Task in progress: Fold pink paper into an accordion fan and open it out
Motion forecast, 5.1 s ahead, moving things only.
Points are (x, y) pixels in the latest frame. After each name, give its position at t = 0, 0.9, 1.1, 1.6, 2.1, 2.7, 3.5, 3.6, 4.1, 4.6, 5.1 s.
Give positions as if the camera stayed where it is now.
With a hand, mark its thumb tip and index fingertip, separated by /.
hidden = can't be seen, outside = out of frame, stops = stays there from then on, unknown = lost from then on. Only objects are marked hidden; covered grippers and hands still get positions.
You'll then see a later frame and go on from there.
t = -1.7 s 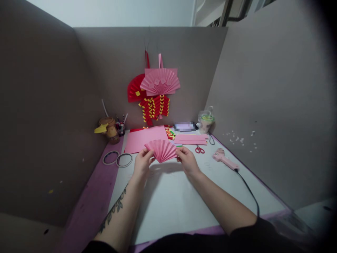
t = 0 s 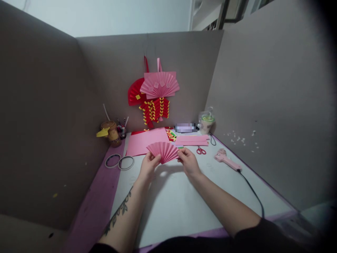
right hand: (177, 151)/(179, 154) (169, 158)/(169, 158) (169, 159)/(170, 157) (169, 160)/(169, 155) (168, 161)/(169, 155) (173, 158)/(173, 158) (173, 159)/(173, 158) (173, 159)/(172, 159) (175, 159)/(175, 153) (170, 159)/(171, 157) (169, 159)/(169, 159)

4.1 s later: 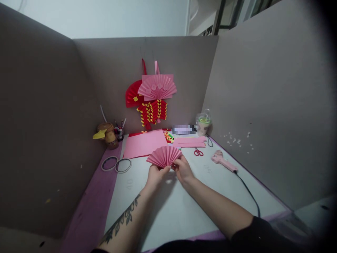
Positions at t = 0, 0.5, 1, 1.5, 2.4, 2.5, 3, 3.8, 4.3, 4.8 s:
left hand: (171, 166)/(169, 162) (170, 163)/(167, 161) (170, 165)/(168, 161) (168, 162)/(165, 161) stops
right hand: (174, 162)/(173, 156) (168, 161)/(169, 160) (167, 161)/(167, 161) (167, 162)/(169, 165) (172, 161)/(172, 157) (171, 162)/(171, 158) (168, 165)/(170, 162) (167, 166)/(169, 164) (171, 164)/(173, 162) (167, 167)/(169, 163)

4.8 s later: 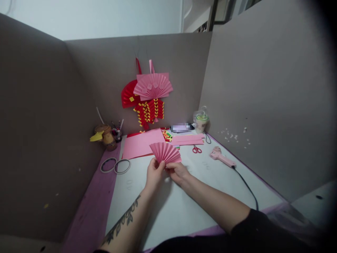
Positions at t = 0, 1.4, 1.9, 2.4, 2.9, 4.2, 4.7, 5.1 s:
pink pleated paper fan: (165, 152) (163, 150) (162, 150) (155, 147) (162, 149) stops
left hand: (165, 161)/(163, 160) (164, 161)/(157, 154) (162, 160)/(156, 155) (156, 156)/(150, 154) (162, 160)/(156, 156) (166, 161)/(161, 158) (161, 158)/(154, 154) (159, 157)/(154, 153)
right hand: (166, 166)/(167, 162) (168, 162)/(170, 149) (169, 160)/(169, 148) (176, 153)/(178, 143) (166, 159)/(168, 154) (171, 158)/(175, 151) (176, 150)/(177, 144) (167, 163)/(167, 150)

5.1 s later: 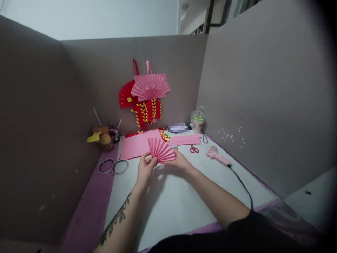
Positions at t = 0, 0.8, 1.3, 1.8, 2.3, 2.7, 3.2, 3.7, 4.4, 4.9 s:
left hand: (157, 157)/(151, 153) (155, 157)/(148, 153) (159, 160)/(152, 154) (159, 159)/(152, 153) (154, 156)/(146, 152) (151, 155)/(143, 151) (158, 159)/(151, 153) (159, 159)/(151, 152) (151, 155)/(143, 150) (157, 159)/(150, 151)
right hand: (164, 163)/(164, 150) (165, 161)/(166, 149) (164, 164)/(164, 149) (164, 162)/(166, 147) (168, 157)/(171, 144) (170, 154)/(172, 143) (164, 163)/(163, 152) (163, 161)/(165, 151) (171, 153)/(175, 145) (165, 162)/(166, 150)

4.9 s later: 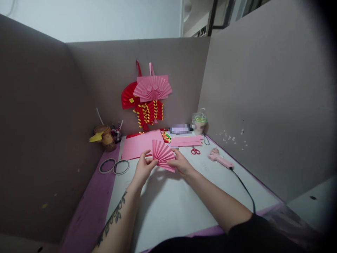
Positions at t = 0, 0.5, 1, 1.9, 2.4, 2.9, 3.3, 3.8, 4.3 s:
right hand: (166, 163)/(167, 151) (164, 164)/(164, 153) (164, 164)/(165, 152) (168, 159)/(173, 144) (173, 153)/(179, 142) (166, 162)/(172, 143) (166, 163)/(173, 143) (169, 158)/(177, 142) (172, 155)/(177, 141)

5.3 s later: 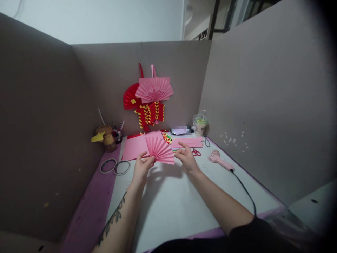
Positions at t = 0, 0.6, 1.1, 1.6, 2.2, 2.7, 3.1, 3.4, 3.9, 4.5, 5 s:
pink pleated paper fan: (160, 150) (162, 153) (168, 156) (168, 156) (164, 155) (164, 156) (168, 156) (169, 155) (165, 156) stops
left hand: (155, 156)/(148, 153) (157, 158)/(149, 153) (162, 163)/(155, 155) (163, 162)/(155, 155) (157, 160)/(149, 154) (157, 160)/(150, 154) (162, 162)/(155, 154) (163, 163)/(156, 155) (158, 161)/(151, 154) stops
right hand: (175, 154)/(178, 143) (175, 153)/(178, 143) (168, 164)/(173, 145) (168, 162)/(175, 143) (173, 157)/(177, 142) (175, 156)/(176, 143) (168, 163)/(171, 145) (168, 163)/(173, 144) (173, 159)/(177, 142) (179, 152)/(179, 146) (172, 156)/(171, 148)

